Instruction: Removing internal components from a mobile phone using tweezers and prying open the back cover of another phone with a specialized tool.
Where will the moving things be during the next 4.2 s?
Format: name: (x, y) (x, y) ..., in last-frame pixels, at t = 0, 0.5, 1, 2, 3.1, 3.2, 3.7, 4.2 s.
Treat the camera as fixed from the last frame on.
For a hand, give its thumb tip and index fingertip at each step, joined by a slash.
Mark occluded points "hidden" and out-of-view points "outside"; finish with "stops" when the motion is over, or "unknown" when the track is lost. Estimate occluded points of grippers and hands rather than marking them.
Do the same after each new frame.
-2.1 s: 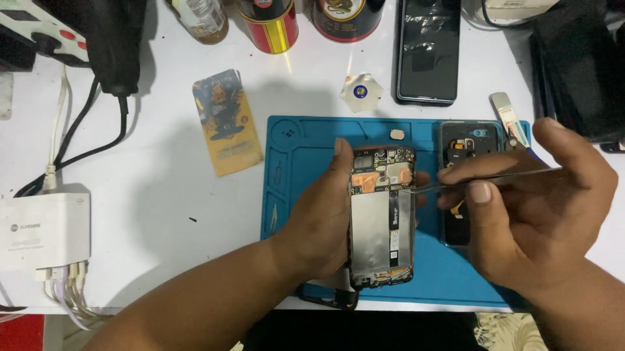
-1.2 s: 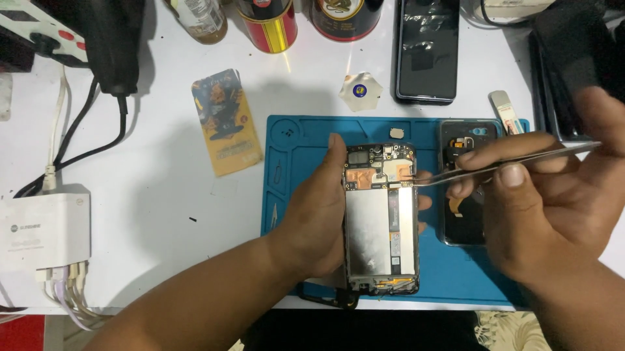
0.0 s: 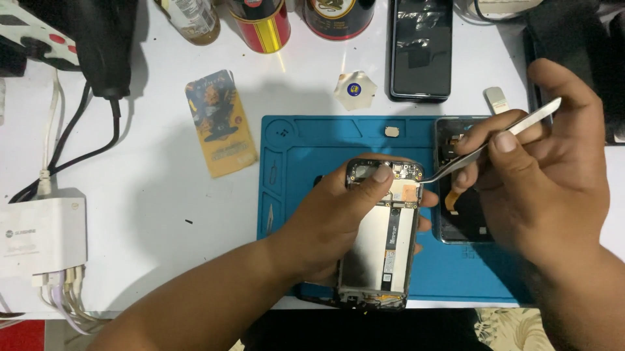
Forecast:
phone chassis with silver plate: (380, 234) (379, 231) (380, 232) (378, 229) (372, 212) stops
curved metal tweezers: (493, 142) (511, 145) (502, 147) (490, 153) (466, 157) stops
motherboard with copper foil: (395, 187) (393, 182) (395, 183) (391, 180) (367, 163) (366, 162) (363, 161) (360, 159)
left hand: (392, 166)/(414, 174) (389, 160)/(420, 177) (392, 162)/(414, 170) (387, 160)/(408, 168) (317, 130)/(402, 151) (317, 129)/(398, 144) (317, 129)/(410, 163) (308, 129)/(396, 142)
right hand: (498, 137)/(536, 72) (522, 138)/(569, 61) (505, 143)/(564, 71) (501, 136)/(532, 81) (475, 142)/(494, 96) (473, 143)/(491, 97) (481, 144)/(497, 104) (474, 145)/(492, 118)

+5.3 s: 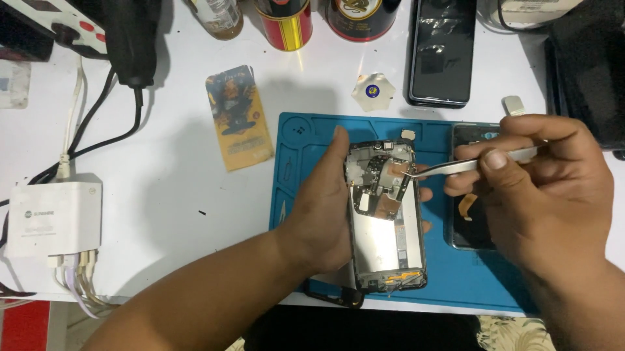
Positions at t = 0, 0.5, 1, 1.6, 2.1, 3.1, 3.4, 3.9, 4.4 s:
phone chassis with silver plate: (386, 218) (390, 221) (393, 217) (388, 213) (390, 211) (393, 215) (393, 221) (396, 227) (389, 234)
curved metal tweezers: (477, 164) (454, 175) (459, 174) (590, 125) (575, 137) (580, 134) (505, 147) (538, 137) (489, 153)
motherboard with copper foil: (385, 182) (383, 209) (388, 205) (512, 161) (499, 180) (483, 204) stops
left hand: (340, 130)/(423, 166) (376, 138)/(406, 160) (362, 132)/(417, 163) (357, 131)/(410, 159) (360, 132)/(411, 154) (363, 133)/(420, 157) (367, 135)/(432, 176) (398, 148)/(441, 178) (410, 173)/(425, 178)
right hand: (487, 155)/(507, 127) (463, 164)/(469, 140) (468, 164)/(478, 136) (613, 109)/outside (571, 122)/(603, 72) outside/(601, 128) (530, 150)/(537, 78) (561, 124)/(541, 83) (504, 153)/(477, 126)

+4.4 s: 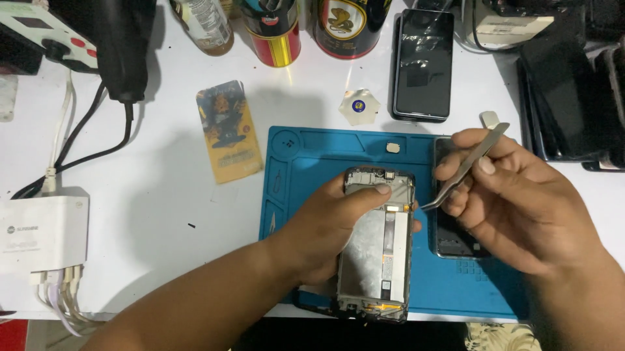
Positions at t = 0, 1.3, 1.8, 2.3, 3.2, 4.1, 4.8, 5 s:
phone chassis with silver plate: (376, 246) (381, 267) (381, 267) (382, 259) (378, 267) (366, 272) (372, 274) (372, 274)
curved metal tweezers: (467, 168) (517, 181) (513, 180) (518, 176) (511, 184) (504, 202) stops
left hand: (394, 186)/(409, 191) (400, 217)/(425, 193) (399, 216)/(424, 194) (404, 217)/(421, 191) (399, 216)/(413, 185) (395, 195)/(407, 199) (400, 201)/(409, 203) (400, 201)/(409, 204)
right hand: (480, 168)/(455, 142) (495, 194)/(493, 175) (491, 195)/(492, 173) (502, 185)/(496, 168) (487, 195)/(492, 177) (475, 211)/(490, 196) (493, 208)/(499, 192) (487, 212)/(496, 197)

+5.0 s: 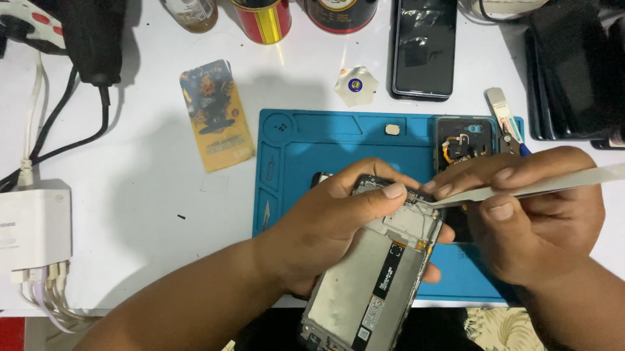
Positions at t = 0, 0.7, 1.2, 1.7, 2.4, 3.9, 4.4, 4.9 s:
phone chassis with silver plate: (372, 267) (368, 262) (368, 259) (365, 238) (365, 208) (377, 173) (392, 208) (438, 164)
curved metal tweezers: (522, 189) (510, 193) (518, 184) (546, 120) (536, 119) (461, 162) (477, 155) (527, 123)
left hand: (402, 188)/(411, 191) (391, 174)/(406, 181) (390, 168)/(401, 178) (372, 151)/(378, 159) (338, 134)/(363, 140) (351, 152)/(337, 110) (383, 185)/(382, 135) (376, 166)/(372, 116)
right hand: (498, 199)/(507, 181) (471, 203)/(481, 182) (499, 191)/(511, 171) (511, 123)/(512, 137) (494, 133)/(498, 136) (443, 184)/(434, 197) (444, 167)/(428, 153) (475, 156)/(471, 164)

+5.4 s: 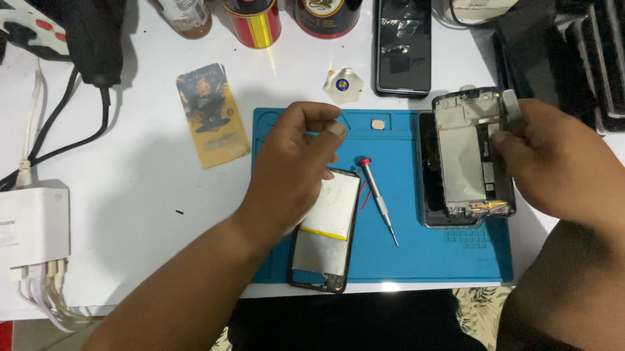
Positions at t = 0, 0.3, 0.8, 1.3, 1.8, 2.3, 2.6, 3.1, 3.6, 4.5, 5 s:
phone chassis with silver plate: (474, 153) (458, 163) (498, 125) (517, 112) (532, 110) (572, 92) (527, 116) (462, 158) (456, 162) hidden hidden
curved metal tweezers: (511, 112) (486, 120) (562, 89) (591, 74) (616, 72) outside (607, 72) (493, 120) (490, 126) (523, 104) (540, 99)
white battery with yellow edges: (330, 206) (330, 206) (334, 210) (341, 209) (354, 193) (465, 187) (467, 179) (435, 192) hidden hidden hidden
black phone midframe: (325, 231) (325, 231) (325, 231) (325, 231) (325, 231) (325, 231) (325, 231) (325, 231) (338, 212) (482, 118) (465, 125)
left hand: (338, 128)/(341, 117) (341, 200)/(341, 158) (314, 262)/(346, 174) (313, 233)/(321, 196) (317, 206)/(334, 180) (431, 158)/(430, 170) (455, 143)/(440, 162) (376, 181)/(338, 162) (365, 231)/(314, 173) (475, 155)/(455, 82) (492, 192)/(450, 96)
right hand: (502, 133)/(496, 132) (479, 141)/(480, 148) (526, 106)/(502, 105) (548, 91)/(537, 80) (565, 97)/(556, 78) (615, 76)/(596, 62) (569, 96)/(551, 80) (491, 137)/(488, 115) (487, 152)/(486, 113) (533, 123)/(537, 87) (546, 118)/(551, 80)

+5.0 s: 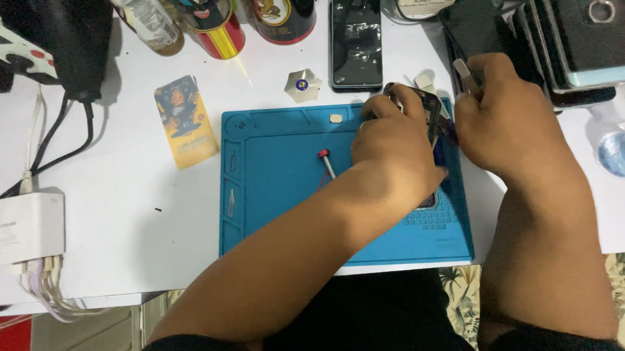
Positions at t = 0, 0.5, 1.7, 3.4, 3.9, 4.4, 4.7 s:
curved metal tweezers: (467, 80) (467, 75) (454, 84) (122, 80) hidden hidden hidden
black phone midframe: (418, 113) (414, 107) (208, 145) (209, 171) (194, 165) stops
yellow and blue plastic card: (186, 122) (186, 122) (186, 122) (156, 116) hidden hidden hidden
left hand: (446, 174)/(393, 85) (406, 159)/(397, 88) (234, 184)/(159, 119) (229, 201)/(157, 151) (206, 194)/(141, 149) (208, 193)/(143, 148) (210, 192)/(146, 147)
right hand: (471, 97)/(477, 62) (472, 97)/(476, 56) (448, 103)/(461, 58) (151, 90)/(147, 81) unknown

